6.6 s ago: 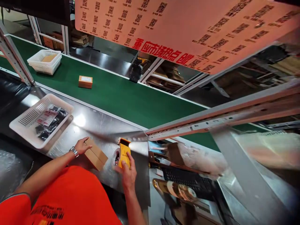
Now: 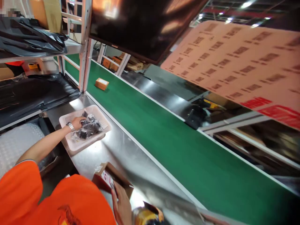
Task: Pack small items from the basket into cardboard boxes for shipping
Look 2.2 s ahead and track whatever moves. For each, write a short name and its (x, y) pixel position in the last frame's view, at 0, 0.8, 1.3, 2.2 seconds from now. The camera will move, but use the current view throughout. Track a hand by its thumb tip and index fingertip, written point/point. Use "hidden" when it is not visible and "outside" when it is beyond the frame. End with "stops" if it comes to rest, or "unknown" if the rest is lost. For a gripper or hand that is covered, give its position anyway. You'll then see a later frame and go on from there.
clear bag of black parts: (86, 122) (111, 185) (110, 178) hidden
clear bag of black parts: hidden (94, 125) (96, 126) (113, 181)
clear bag of black parts: hidden (81, 134) (87, 131) (96, 126)
left hand: (81, 125)/(86, 121) (107, 183)/(116, 187) (88, 135)/(93, 127) (92, 134)/(95, 131)
right hand: (113, 188)/(112, 182) (132, 213)/(129, 204) (129, 197)/(133, 191) (124, 188)/(131, 182)

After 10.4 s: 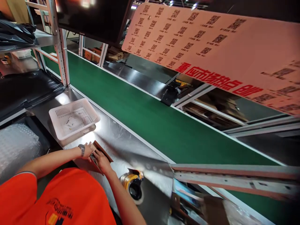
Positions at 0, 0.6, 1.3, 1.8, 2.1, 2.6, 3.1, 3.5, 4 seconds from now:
small brown cardboard box: (100, 155) (98, 156) (97, 159) (99, 160) (100, 161) (96, 163) (98, 162) (95, 161) (95, 160)
yellow tape dispenser: (133, 186) (133, 186) (133, 186) (132, 184) (127, 169) (108, 163) (106, 163) stops
clear bag of black parts: (94, 158) (99, 154) hidden hidden hidden hidden hidden hidden hidden
left hand: (91, 164)/(93, 149) (95, 159)/(90, 146) (96, 151)/(92, 150) unknown
right hand: (94, 158)/(90, 153) (104, 158)/(105, 150) (97, 168)/(100, 157) (123, 178)/(137, 178) (131, 172)/(133, 165) (118, 162)/(114, 159) (112, 165)/(110, 161) (104, 168)/(107, 162) (106, 170)/(107, 162)

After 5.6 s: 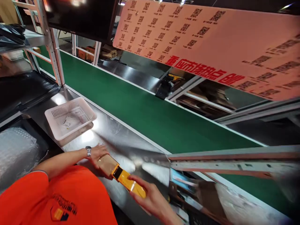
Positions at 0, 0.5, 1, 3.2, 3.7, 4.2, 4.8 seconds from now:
small brown cardboard box: (105, 165) (89, 151) (97, 156) (103, 150) stops
yellow tape dispenser: (127, 179) hidden hidden (129, 170) stops
white shipping label: hidden hidden hidden hidden hidden (118, 199) outside
left hand: (99, 171)/(110, 158) (80, 155)/(89, 138) (91, 156)/(96, 147) unknown

